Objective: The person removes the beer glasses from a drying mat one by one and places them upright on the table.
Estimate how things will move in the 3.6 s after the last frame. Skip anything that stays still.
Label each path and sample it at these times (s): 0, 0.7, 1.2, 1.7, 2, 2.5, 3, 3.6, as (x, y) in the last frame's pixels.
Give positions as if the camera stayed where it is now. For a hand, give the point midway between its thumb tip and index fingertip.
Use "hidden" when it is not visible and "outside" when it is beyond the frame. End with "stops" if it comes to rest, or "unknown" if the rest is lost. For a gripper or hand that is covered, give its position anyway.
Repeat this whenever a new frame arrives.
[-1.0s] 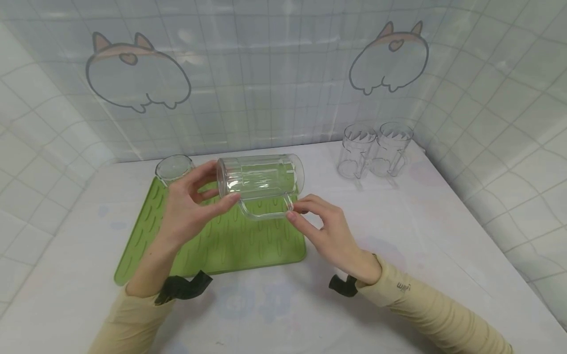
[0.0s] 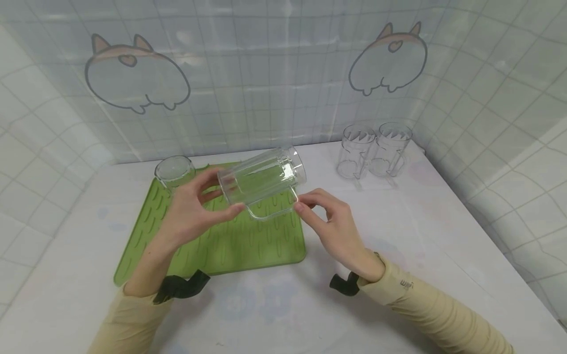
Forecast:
clear glass beer mug: (262, 178) (265, 179) (267, 182) (271, 192) (269, 194) (267, 198) (266, 202) (272, 198)
left hand: (228, 191) (234, 196) (241, 205) (250, 219) (254, 221) (255, 223) (258, 225) (259, 221)
right hand: (288, 206) (290, 200) (288, 203) (282, 214) (279, 217) (278, 223) (274, 230) (277, 234)

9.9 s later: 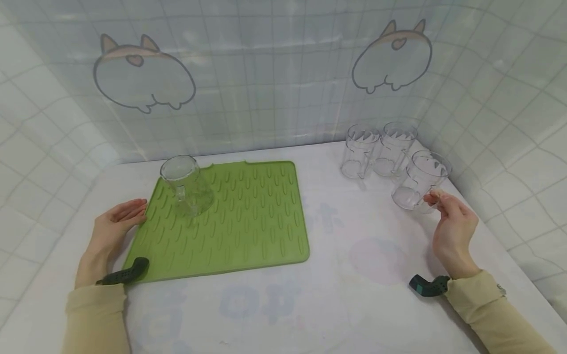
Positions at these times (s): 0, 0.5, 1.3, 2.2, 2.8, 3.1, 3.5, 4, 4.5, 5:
right hand: (434, 192) (432, 191) (414, 209) (270, 220) (223, 222) (201, 219) (186, 209) (175, 198) (166, 196) (163, 196)

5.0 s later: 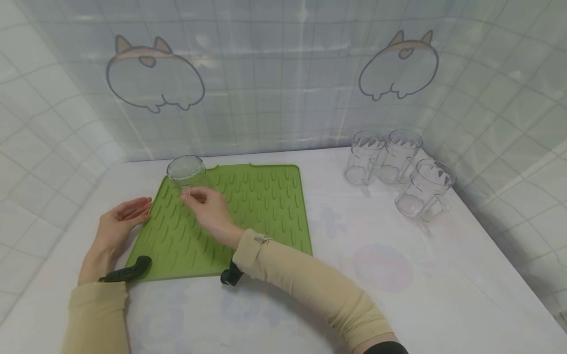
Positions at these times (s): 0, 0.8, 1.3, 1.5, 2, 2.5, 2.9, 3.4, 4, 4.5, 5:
clear glass beer mug: (191, 182) (190, 183) (191, 183) (192, 183) (193, 182) (191, 185) (192, 188) (196, 189) (201, 189) (207, 192) (211, 194)
right hand: (171, 195) (170, 197) (171, 198) (171, 198) (172, 199) (170, 203) (173, 206) (178, 209) (184, 211) (192, 214) (197, 217)

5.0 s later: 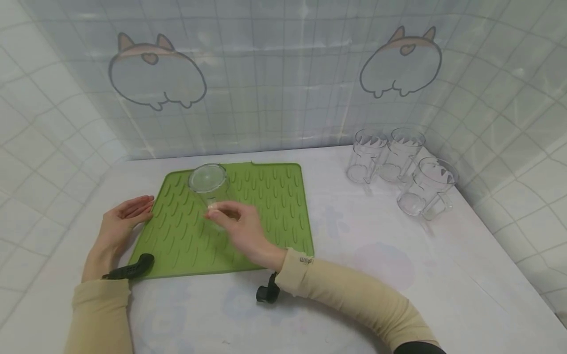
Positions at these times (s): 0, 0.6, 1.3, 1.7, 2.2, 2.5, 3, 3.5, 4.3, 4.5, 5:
clear glass beer mug: (212, 191) (224, 195) (250, 190) (265, 189) (278, 187) (286, 187) (294, 188) (303, 188) stops
left hand: (139, 206) (138, 207) (137, 206) (137, 207) (138, 206) (138, 206) (138, 206) (139, 206) (138, 205) (140, 201) (168, 185)
right hand: (198, 214) (211, 216) (239, 210) (253, 208) (268, 205) (275, 207) (284, 208) (294, 209) stops

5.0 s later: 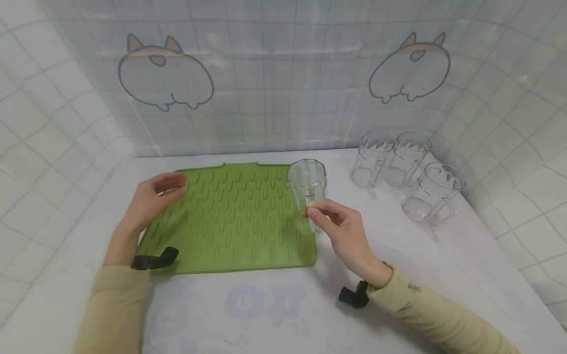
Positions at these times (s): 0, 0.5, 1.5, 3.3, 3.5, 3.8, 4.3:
clear glass beer mug: (307, 190) (305, 187) (301, 193) (294, 205) (292, 203) (286, 197) (279, 191)
left hand: (175, 183) (215, 185) (263, 200) (271, 204) (268, 201) (259, 195) (251, 189)
right hand: (300, 214) (300, 215) (294, 224) (282, 239) (285, 234) (292, 225) (300, 213)

